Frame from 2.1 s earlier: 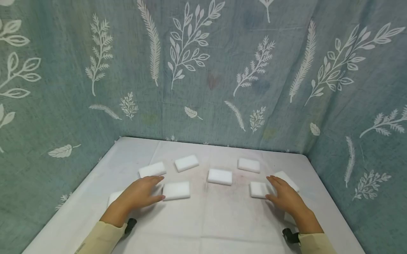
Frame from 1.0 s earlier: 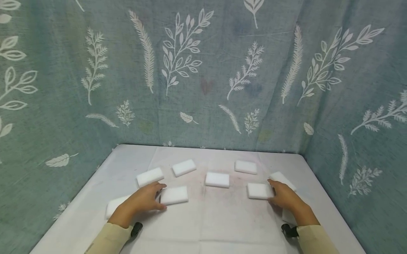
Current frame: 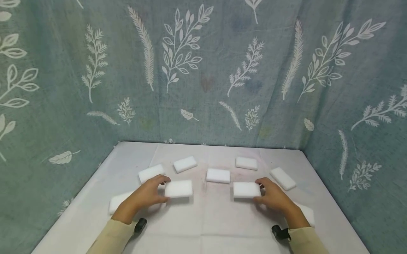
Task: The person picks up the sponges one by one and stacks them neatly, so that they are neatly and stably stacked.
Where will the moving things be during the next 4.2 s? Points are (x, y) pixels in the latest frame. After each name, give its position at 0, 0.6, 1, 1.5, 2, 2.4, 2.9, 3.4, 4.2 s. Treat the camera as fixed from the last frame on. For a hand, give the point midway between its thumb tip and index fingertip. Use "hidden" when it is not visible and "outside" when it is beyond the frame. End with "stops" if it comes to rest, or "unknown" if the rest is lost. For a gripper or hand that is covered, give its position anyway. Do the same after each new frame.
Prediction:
white rectangular sponge: (247, 190) (230, 195) (226, 196) (222, 201) (222, 203) (219, 204) (217, 208) stops
white rectangular sponge: (179, 188) (187, 187) (195, 186) (205, 189) (210, 192) (212, 191) (216, 194) (218, 197) (218, 199)
left hand: (163, 190) (171, 188) (179, 185) (188, 189) (192, 192) (195, 191) (199, 193) (200, 196) (200, 198)
right hand: (247, 190) (230, 195) (226, 195) (222, 200) (224, 202) (221, 201) stops

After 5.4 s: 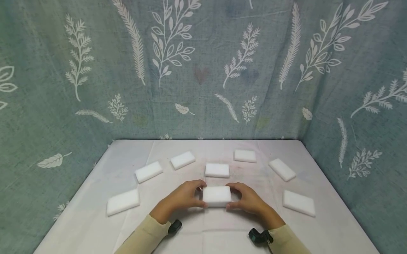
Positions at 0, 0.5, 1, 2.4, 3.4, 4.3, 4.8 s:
white rectangular sponge: (123, 202) (123, 202) (123, 202) (127, 201) (129, 198) (162, 187) (176, 186)
left hand: (200, 196) (199, 194) (185, 190) (120, 199) (114, 201) (146, 190) (160, 188)

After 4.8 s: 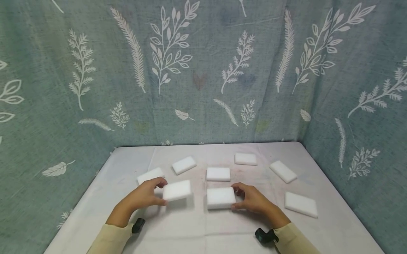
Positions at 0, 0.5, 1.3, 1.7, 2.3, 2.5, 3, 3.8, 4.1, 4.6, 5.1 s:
white rectangular sponge: (221, 196) (220, 196) (221, 196) (220, 197) (221, 197) (222, 199) (221, 203) stops
white rectangular sponge: (177, 190) (177, 190) (180, 188) (182, 189) (193, 188) (201, 188) (213, 192) (220, 193) stops
left hand: (161, 193) (161, 193) (164, 192) (166, 192) (176, 191) (184, 190) (195, 193) (202, 194) stops

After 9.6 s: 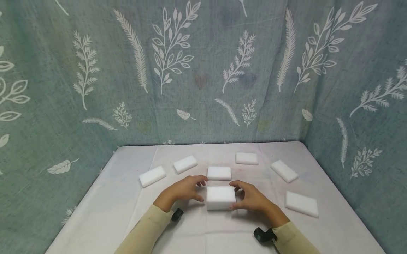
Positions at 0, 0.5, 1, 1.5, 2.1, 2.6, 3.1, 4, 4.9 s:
white rectangular sponge: (219, 173) (219, 173) (219, 173) (218, 173) (218, 174) (216, 174) (215, 175) (215, 178) (219, 186)
left hand: (199, 189) (199, 175) (202, 173) (202, 173) (202, 174) (200, 175) (198, 175) (198, 179) (200, 187)

